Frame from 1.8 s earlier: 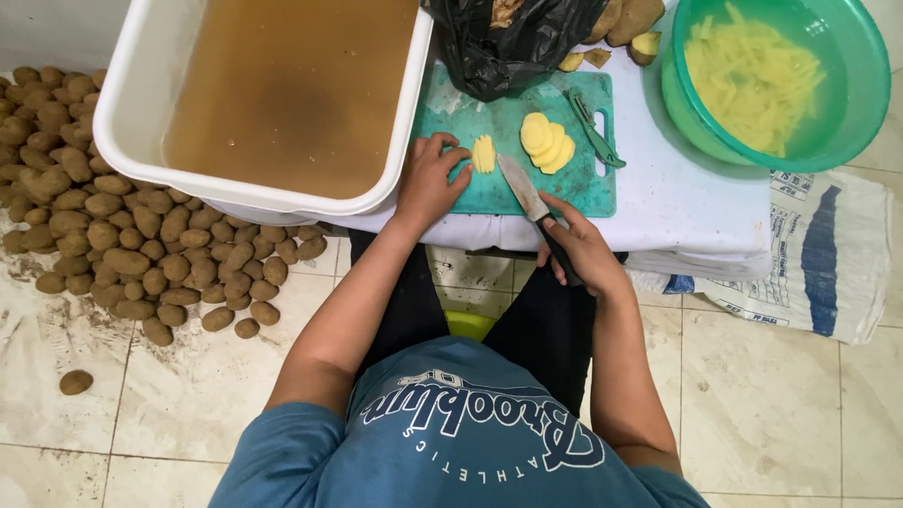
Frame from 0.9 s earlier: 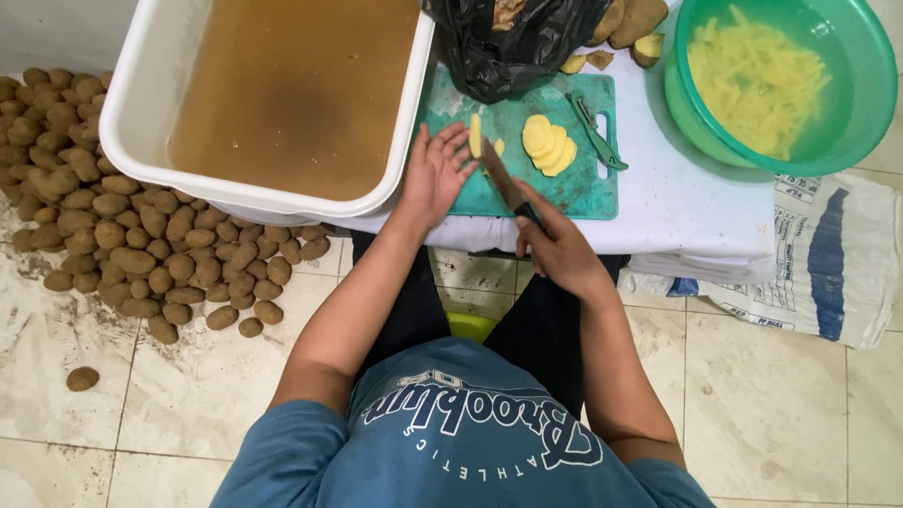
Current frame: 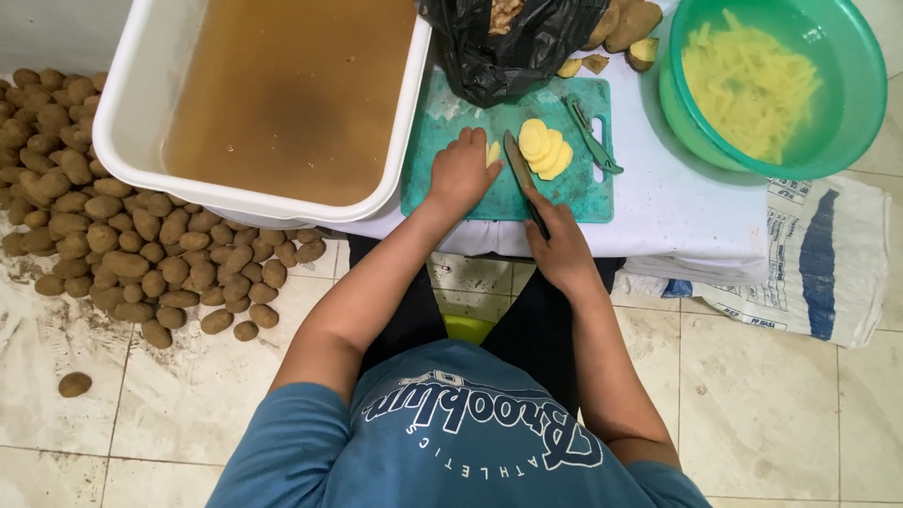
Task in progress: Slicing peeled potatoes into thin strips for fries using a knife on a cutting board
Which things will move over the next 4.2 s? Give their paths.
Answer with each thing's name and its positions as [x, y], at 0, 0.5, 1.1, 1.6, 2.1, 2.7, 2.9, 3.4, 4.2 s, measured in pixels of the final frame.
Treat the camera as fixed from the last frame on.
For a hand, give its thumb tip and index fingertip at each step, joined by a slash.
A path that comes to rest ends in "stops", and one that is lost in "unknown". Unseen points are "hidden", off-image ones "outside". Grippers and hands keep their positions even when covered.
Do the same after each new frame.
bunch of potato strips: [491, 152] [473, 141] [498, 150] [500, 149] [500, 147] [488, 149] [490, 153] [532, 158] [729, 109]
left hand: [499, 164]/[479, 140] [479, 145]/[474, 148] [506, 153]/[507, 150] [510, 153]/[508, 151] [503, 142]/[508, 148] [492, 133]/[509, 121] [491, 131]/[513, 123] [468, 122]/[485, 90] [469, 152]/[487, 138]
right hand: [533, 223]/[526, 188] [523, 215]/[515, 187] [518, 157]/[516, 149] [525, 152]/[517, 153] [528, 148]/[526, 147] [488, 155]/[493, 153] [493, 155]/[508, 136] [533, 151]/[525, 135] [722, 119]/[721, 111]

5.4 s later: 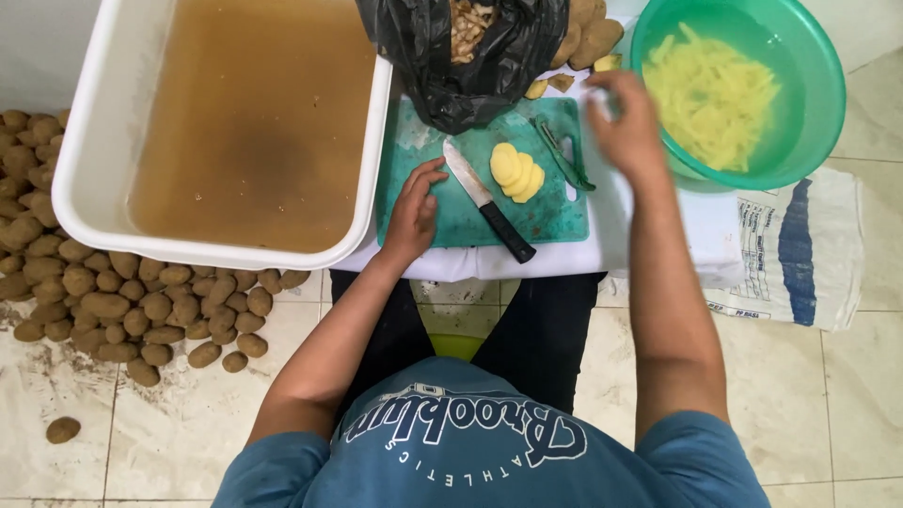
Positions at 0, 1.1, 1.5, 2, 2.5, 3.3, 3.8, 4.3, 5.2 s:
black-handled kitchen knife: [485, 203] [480, 198] [482, 195] [470, 204] [464, 202] [469, 206] [468, 210] stops
small round potato slice: [504, 165] [439, 193] [446, 189] stops
right hand: [593, 105]/[589, 84] [482, 223]/[491, 203] [488, 227]/[498, 205] [476, 226]/[471, 193] [473, 231]/[465, 200] [476, 228]/[471, 196] [479, 246]/[471, 210] [472, 243]/[465, 208] [471, 244]/[464, 211]

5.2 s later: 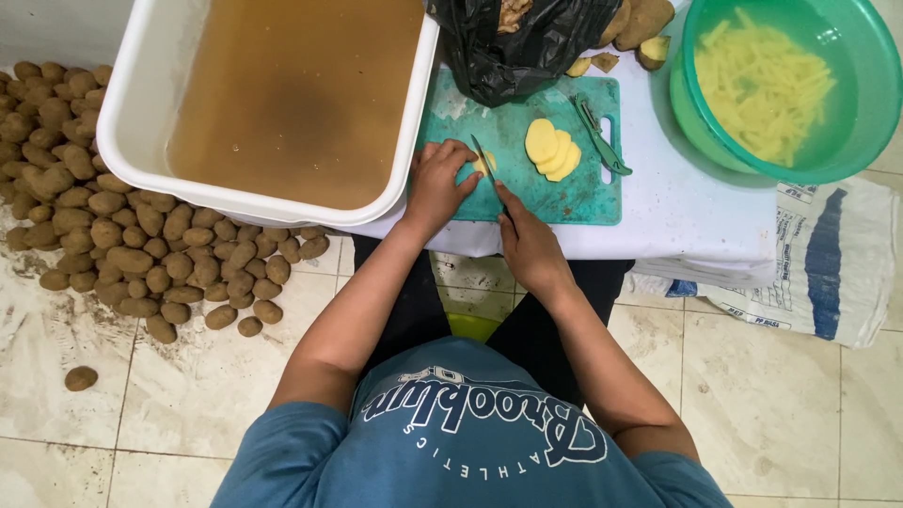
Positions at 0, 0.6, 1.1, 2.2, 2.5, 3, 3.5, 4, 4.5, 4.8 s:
black-handled kitchen knife: [494, 182] [494, 184] [499, 189] [489, 182] [490, 181] [531, 193] [535, 214] [525, 211] [542, 186] [521, 172]
small round potato slice: [484, 164] [484, 164] [479, 166] [484, 160] [485, 159] [486, 160] [489, 161] [481, 151] [453, 134] [462, 140]
left hand: [480, 177]/[475, 164] [481, 178]/[475, 164] [477, 175]/[475, 163] [474, 171]/[472, 167] [475, 171]/[473, 166] [475, 170]/[474, 164] [472, 171]/[481, 164] [488, 166]/[475, 128] [460, 139]/[458, 124] [470, 146]/[468, 130]
right hand: [504, 216]/[498, 183] [504, 220]/[498, 186] [510, 211]/[505, 182] [501, 222]/[496, 186] [503, 220]/[496, 184] [541, 213]/[538, 180] [550, 220]/[539, 196] [535, 225]/[525, 193] [544, 212]/[544, 177] [520, 210]/[514, 176]

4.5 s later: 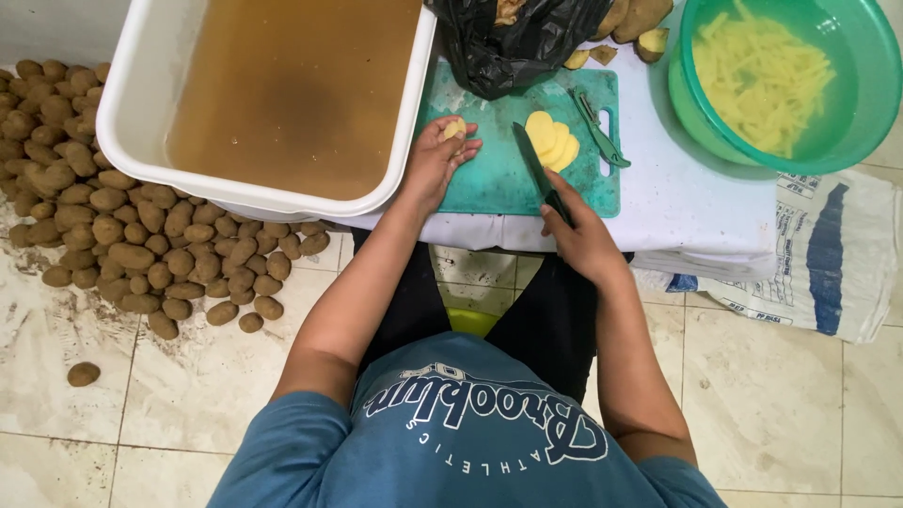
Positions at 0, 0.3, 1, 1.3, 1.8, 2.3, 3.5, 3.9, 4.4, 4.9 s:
black-handled kitchen knife: [542, 181] [521, 167] [523, 173] [523, 173] [523, 173] [523, 173] [523, 173] [523, 173] [523, 173] [530, 174]
small round potato slice: [453, 130] [461, 136] [466, 139] [479, 141] [537, 136] [774, 59] hidden hidden hidden hidden
large oval potato slice: [540, 134] [540, 134] [540, 134] [540, 134] [540, 134] [540, 134] [536, 134] [523, 129] [475, 158] [476, 157]
left hand: [460, 134]/[457, 120] [470, 141]/[468, 125] [439, 125]/[470, 113] [438, 127]/[476, 117] [431, 128]/[483, 126] [435, 132]/[484, 138] [417, 131]/[476, 138] [416, 130]/[472, 133] [465, 152]/[457, 129] [482, 186]/[477, 128]
right hand: [544, 206]/[544, 171] [520, 205]/[514, 171] [457, 153]/[472, 122] [479, 153]/[489, 125] [540, 144]/[536, 116] [759, 61]/[759, 65] [532, 131]/[544, 113] [524, 120]/[533, 108] [507, 143]/[506, 126] [526, 188]/[530, 170]

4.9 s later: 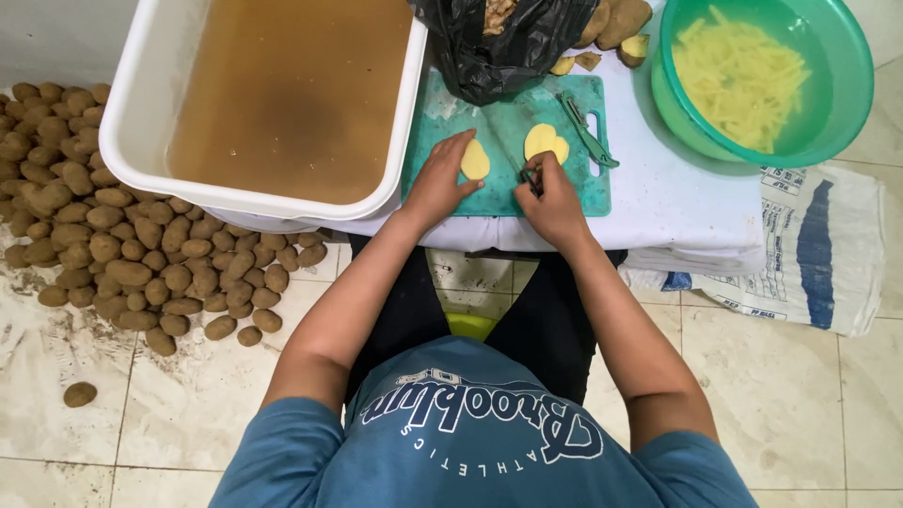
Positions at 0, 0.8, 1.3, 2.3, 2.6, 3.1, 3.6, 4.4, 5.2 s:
black-handled kitchen knife: [528, 175] [501, 167] [502, 167] [500, 170] [503, 180] [510, 174] [498, 170] stops
right hand: [524, 188]/[527, 171] [508, 198]/[505, 165] [510, 199]/[506, 160] [508, 208]/[505, 169] [512, 223]/[512, 177] [516, 206]/[511, 170] [505, 205]/[502, 169] [504, 207]/[499, 177] [503, 221]/[501, 177]

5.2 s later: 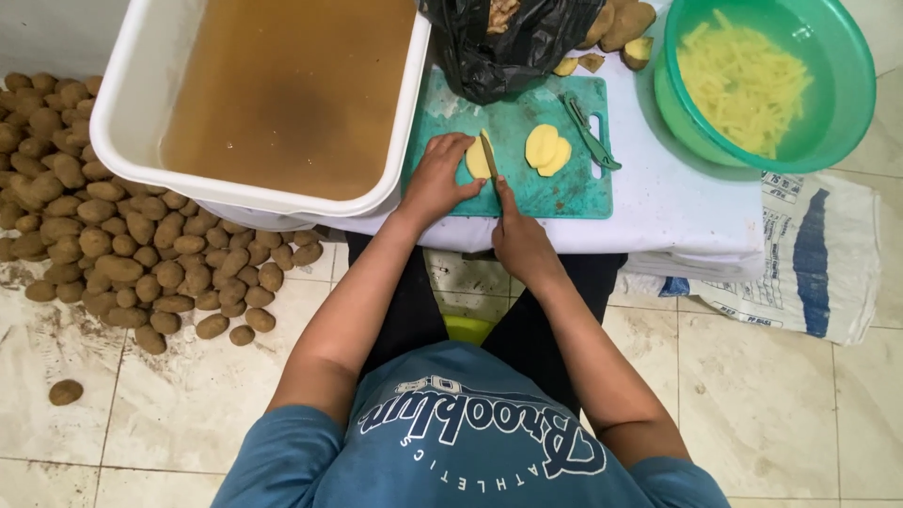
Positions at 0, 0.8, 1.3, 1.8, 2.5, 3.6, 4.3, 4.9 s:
black-handled kitchen knife: [495, 178] [503, 182] [500, 182] [518, 189] [494, 177] stops
left hand: [484, 187]/[473, 141] [489, 182]/[481, 137] [503, 189]/[502, 158] [471, 163]/[476, 149] [476, 170]/[476, 151] [479, 167]/[479, 139] [468, 160]/[489, 137] [461, 157]/[484, 141]
right hand: [504, 224]/[502, 180] [510, 223]/[507, 182] [500, 222]/[508, 196] [527, 211]/[523, 196] [503, 213]/[500, 177] [503, 211]/[500, 178] [502, 217]/[500, 178] [500, 215]/[493, 180]

